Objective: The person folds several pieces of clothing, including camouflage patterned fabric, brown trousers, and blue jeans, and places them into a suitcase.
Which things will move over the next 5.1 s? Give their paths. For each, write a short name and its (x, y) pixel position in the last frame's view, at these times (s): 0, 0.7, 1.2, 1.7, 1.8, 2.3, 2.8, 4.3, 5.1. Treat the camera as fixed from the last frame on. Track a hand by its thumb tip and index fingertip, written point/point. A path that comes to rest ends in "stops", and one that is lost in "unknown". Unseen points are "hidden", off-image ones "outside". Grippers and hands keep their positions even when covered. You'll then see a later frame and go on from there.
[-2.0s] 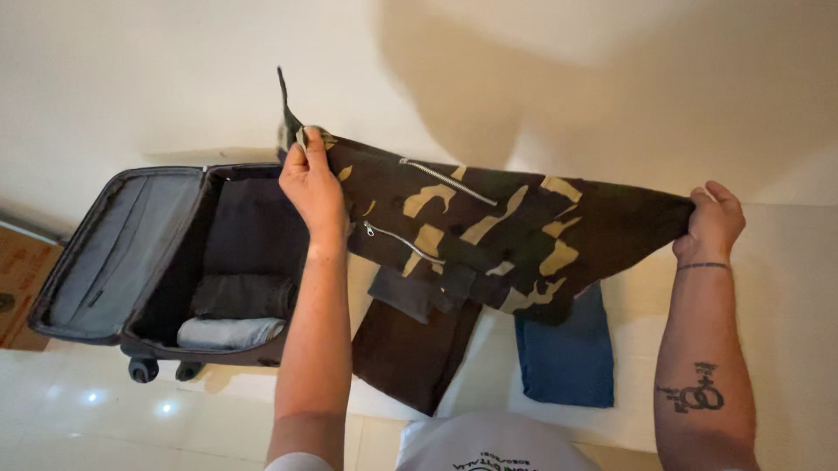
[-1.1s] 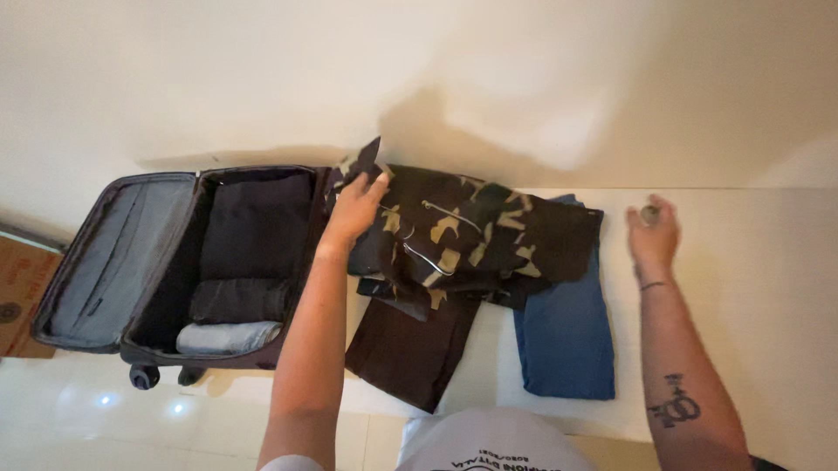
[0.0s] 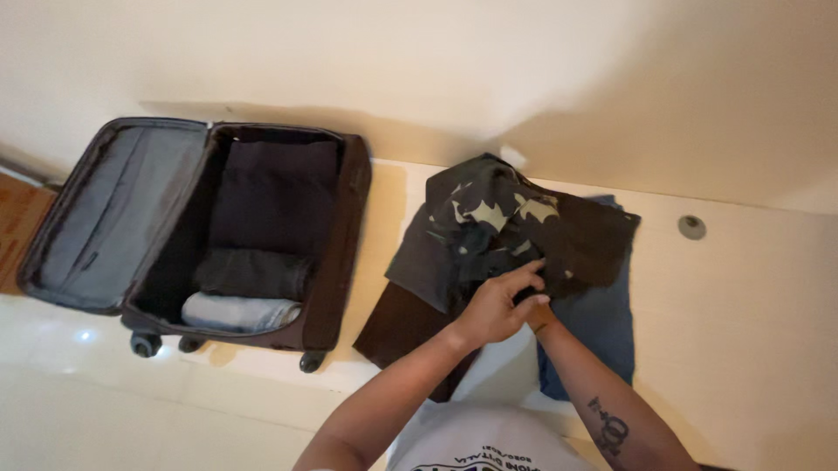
camouflage garment: (530, 233) (679, 265) (731, 310) (714, 308) (725, 304) (777, 319) stops
dark gray garment: (426, 262) (426, 262) (426, 262) (468, 248) (473, 253) (543, 251) (674, 260) (611, 290) (697, 291)
left hand: (541, 298)/(538, 282) (472, 284)/(469, 262) (447, 299)/(454, 279) (450, 244)/(440, 235) (450, 229)/(438, 220) (490, 211)/(484, 205) (590, 212)/(588, 196) (564, 263)/(568, 244) (443, 337)/(414, 305)
right hand: (511, 272)/(502, 255) (717, 280)/(722, 267) outside (708, 325)/(783, 330) (666, 302)/(726, 289) (500, 272)/(516, 254) (551, 240)/(545, 232) (591, 291)/(630, 228) (642, 330)/(680, 292)

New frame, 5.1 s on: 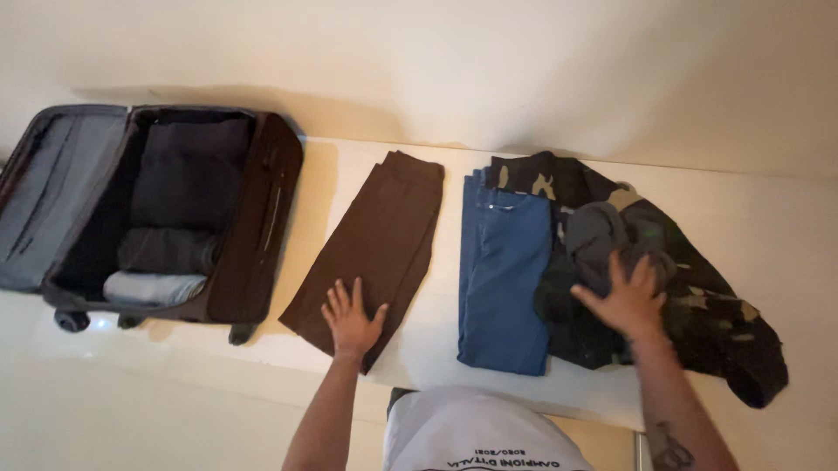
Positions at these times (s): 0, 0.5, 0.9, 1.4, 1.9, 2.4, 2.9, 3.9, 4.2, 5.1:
camouflage garment: (668, 301) (701, 269) (698, 268) (639, 269) stops
dark gray garment: (615, 249) (679, 241) (668, 241) (660, 246) stops
brown trousers: (373, 255) (373, 255) (373, 255) (372, 256) (365, 251) (373, 254) (392, 243) (401, 242) stops
left hand: (385, 307)/(356, 277) (373, 323)/(341, 305) (373, 320)/(341, 304) (378, 331)/(361, 299) (346, 361)/(358, 315) (367, 362)/(363, 309) (369, 352)/(374, 335) (385, 330)/(383, 327) (383, 328)/(379, 327) (381, 340)/(380, 325)
right hand: (573, 291)/(614, 252) (629, 275)/(664, 247) (624, 269)/(660, 247) (495, 298)/(512, 273) (412, 322)/(425, 288) (386, 312)/(393, 281) (394, 364)/(391, 325) (417, 328)/(427, 324) (418, 326)/(421, 318) (402, 332)/(404, 324)

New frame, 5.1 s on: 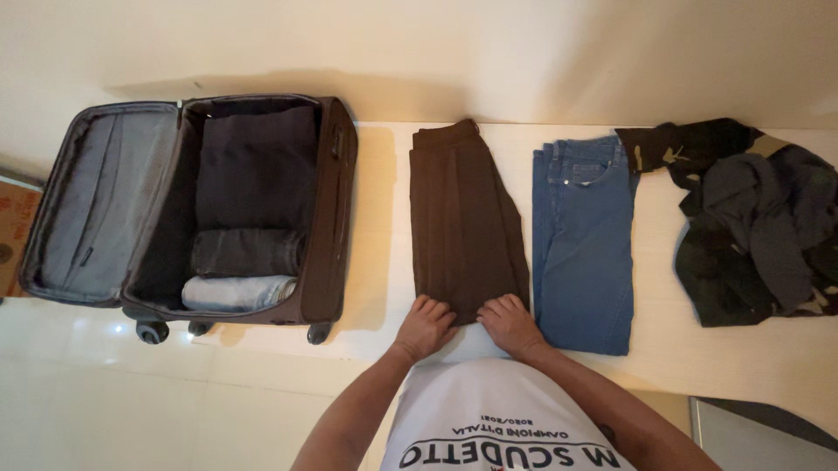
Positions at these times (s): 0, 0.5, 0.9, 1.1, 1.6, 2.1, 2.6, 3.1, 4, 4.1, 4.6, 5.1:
brown trousers: (467, 225) (468, 225) (466, 223) (468, 222) (467, 221) (466, 219) (467, 217) (467, 216) (466, 211) stops
left hand: (455, 330)/(453, 315) (457, 316)/(450, 314) (459, 310)/(449, 310) (459, 311)/(452, 308) (457, 317)/(458, 302) (451, 310)/(454, 308) (456, 301)/(454, 297) (456, 313)/(457, 294) (457, 293)/(455, 289) (457, 288)/(455, 286) (455, 284)/(453, 282) (453, 290)/(452, 276)
right hand: (480, 321)/(480, 313) (480, 314)/(483, 308) (481, 326)/(480, 306) (482, 321)/(481, 305) (477, 310)/(479, 303) (478, 311)/(479, 297) (480, 311)/(476, 295) (476, 302)/(477, 292) (479, 305)/(476, 289) (479, 303)/(476, 285) (479, 293)/(474, 276) (475, 283)/(476, 273)

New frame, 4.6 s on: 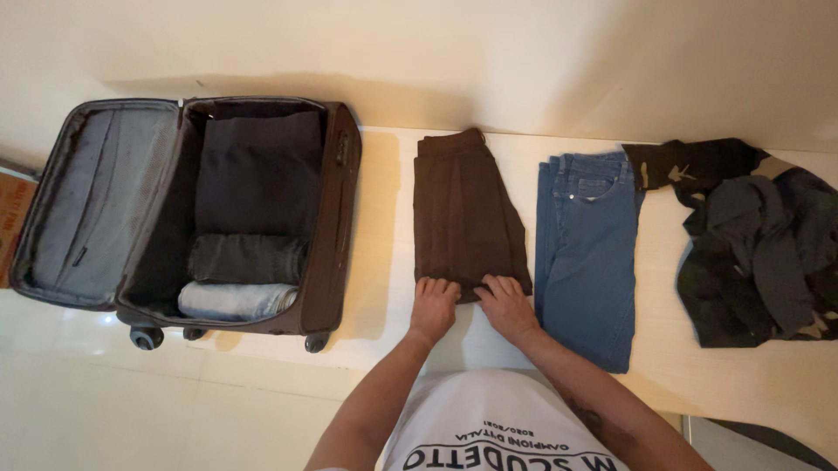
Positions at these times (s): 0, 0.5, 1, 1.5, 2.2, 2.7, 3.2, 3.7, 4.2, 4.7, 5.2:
left hand: (456, 295)/(455, 293) (455, 301)/(454, 287) (451, 293)/(456, 282) (455, 298)/(458, 289) (459, 305)/(457, 284) (458, 304)/(460, 286) (462, 292)/(459, 283) (461, 284)/(460, 275) (456, 297)/(456, 277) stops
right hand: (481, 305)/(477, 288) (477, 296)/(478, 285) (478, 289)/(479, 281) (481, 308)/(481, 286) (479, 293)/(481, 282) (478, 287)/(482, 288) (485, 305)/(485, 281) (488, 289)/(487, 269) (485, 285)/(484, 275) (485, 291)/(481, 273) (487, 289)/(478, 272)

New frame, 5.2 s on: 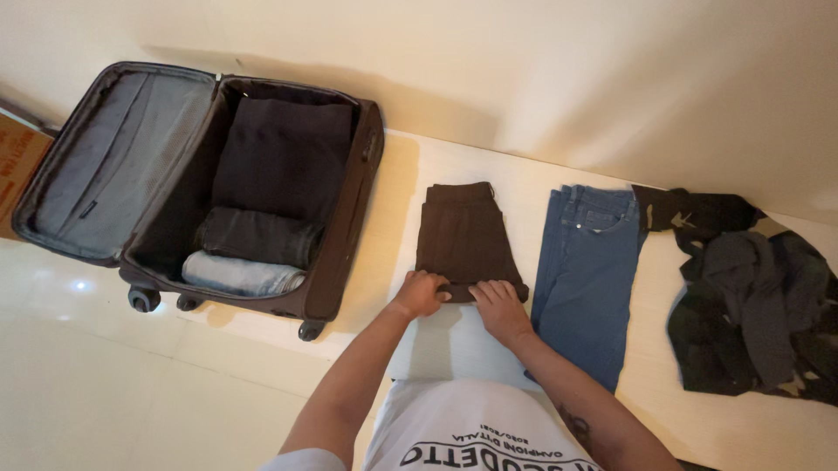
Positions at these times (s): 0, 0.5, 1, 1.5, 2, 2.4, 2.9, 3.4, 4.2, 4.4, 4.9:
brown trousers: (466, 246) (467, 242) (466, 241) (464, 255) (459, 264) (452, 279) (455, 291) (455, 295) (447, 292) stops
left hand: (449, 296)/(447, 286) (449, 298)/(454, 276) (446, 288)/(449, 276) (450, 294)/(449, 283) (444, 303)/(450, 287) (439, 329)/(442, 299) (437, 330)/(441, 312) (445, 330)/(441, 311) (423, 324)/(430, 297) (424, 322)/(432, 296) (424, 313)/(427, 295)
right hand: (480, 303)/(473, 286) (476, 290)/(473, 279) (475, 285)/(472, 272) (477, 307)/(475, 281) (469, 308)/(469, 293) (464, 317)/(463, 306) (467, 348)/(466, 314) (470, 339)/(467, 312) (459, 322)/(464, 305) (459, 314)/(464, 303) (456, 315)/(460, 291)

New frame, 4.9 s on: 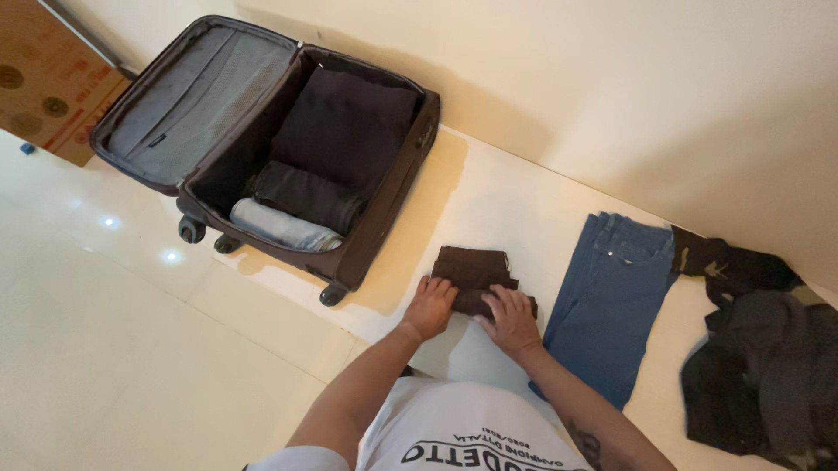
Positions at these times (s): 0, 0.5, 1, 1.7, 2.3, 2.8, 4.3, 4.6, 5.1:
brown trousers: (473, 285) (473, 282) (473, 278) (476, 275) (474, 275) (480, 266) (476, 245) stops
left hand: (447, 306)/(453, 290) (454, 308)/(455, 284) (451, 298)/(460, 271) (449, 294)/(457, 265) (458, 292)/(455, 270) (460, 282)/(466, 248) (473, 256)/(473, 230) (466, 263)/(471, 225) (459, 264)/(460, 240)
right hand: (479, 314)/(488, 291) (482, 312)/(485, 285) (478, 304)/(483, 282) (480, 281)/(488, 275) (479, 279)/(484, 257) (482, 279)/(480, 253) (481, 267)/(484, 232) (483, 264)/(482, 227) (489, 261)/(485, 225)

